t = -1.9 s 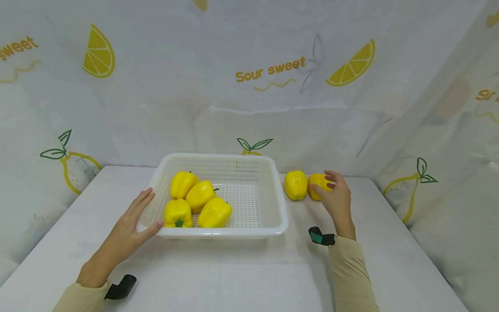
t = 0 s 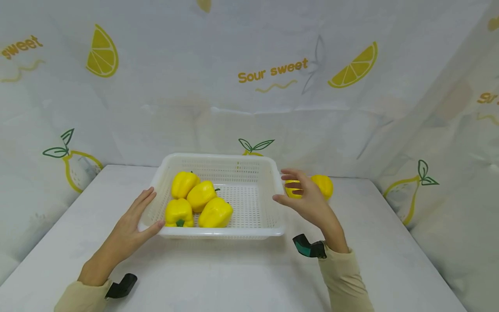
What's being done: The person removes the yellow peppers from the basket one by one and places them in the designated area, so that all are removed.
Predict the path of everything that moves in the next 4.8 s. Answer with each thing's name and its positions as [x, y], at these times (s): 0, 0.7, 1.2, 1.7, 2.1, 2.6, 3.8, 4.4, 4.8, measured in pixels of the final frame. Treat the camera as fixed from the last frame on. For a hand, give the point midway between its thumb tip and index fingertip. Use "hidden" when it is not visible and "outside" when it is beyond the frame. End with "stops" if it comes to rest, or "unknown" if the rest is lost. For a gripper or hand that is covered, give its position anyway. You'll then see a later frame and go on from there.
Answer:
right hand: [284, 184] [262, 196] [249, 203] [243, 209] [241, 209] [237, 209] [224, 214] stops

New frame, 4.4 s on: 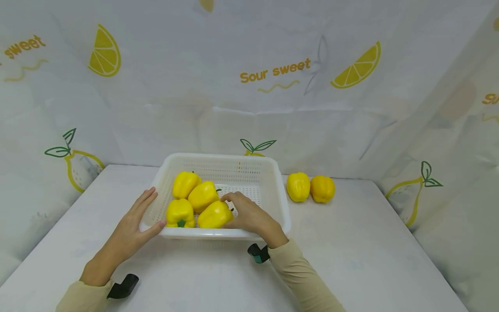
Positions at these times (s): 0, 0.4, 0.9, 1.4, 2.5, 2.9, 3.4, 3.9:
yellow bell pepper: [215, 216] [215, 217] [215, 217] [220, 215] [227, 211] stops

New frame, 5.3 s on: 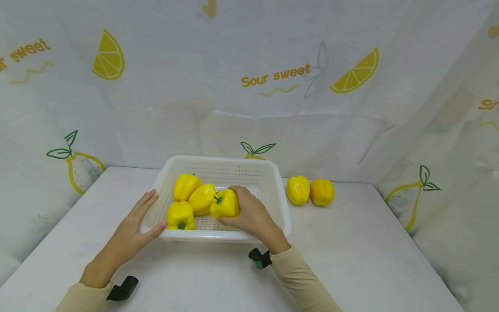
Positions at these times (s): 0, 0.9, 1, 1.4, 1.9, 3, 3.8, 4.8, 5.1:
yellow bell pepper: [225, 205] [238, 204] [240, 205] [244, 208] [254, 203] [276, 190] [294, 185] [311, 185] [314, 184]
right hand: [228, 206] [241, 205] [243, 206] [247, 208] [257, 203] [280, 189] [298, 183] [318, 180] [321, 179]

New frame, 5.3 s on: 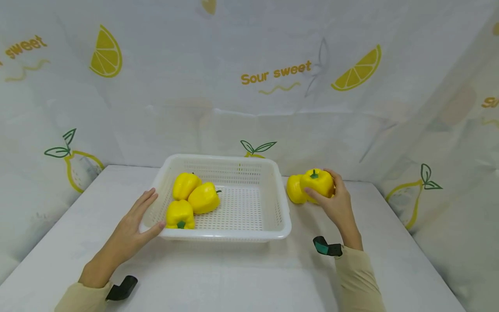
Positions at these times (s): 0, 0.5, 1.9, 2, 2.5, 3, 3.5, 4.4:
yellow bell pepper: [317, 185] [328, 183] [353, 184] [354, 184] [355, 185] [353, 188] [351, 193] [348, 194]
right hand: [324, 179] [336, 176] [364, 180] [365, 180] [365, 181] [363, 183] [360, 189] [358, 188]

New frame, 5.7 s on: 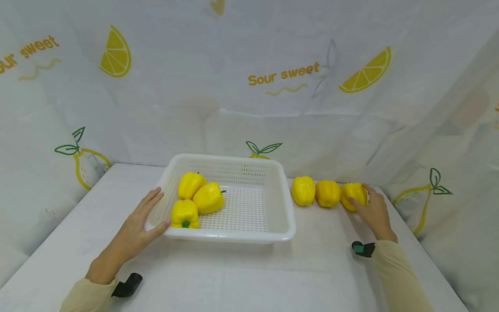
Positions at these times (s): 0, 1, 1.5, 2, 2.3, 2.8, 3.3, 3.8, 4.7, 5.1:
right hand: [363, 191] [360, 190] [351, 189] [341, 188] [336, 190] [324, 192] [311, 196] [297, 198] [271, 205] [259, 210]

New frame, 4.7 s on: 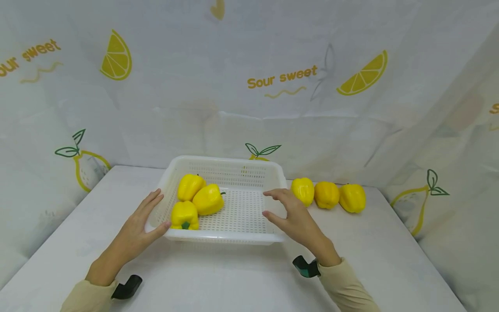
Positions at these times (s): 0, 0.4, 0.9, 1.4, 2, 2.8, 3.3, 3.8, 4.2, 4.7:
right hand: [270, 206] [258, 211] [250, 215] [237, 217] [225, 217] [213, 217] [208, 219] [199, 219] [194, 219] [194, 220]

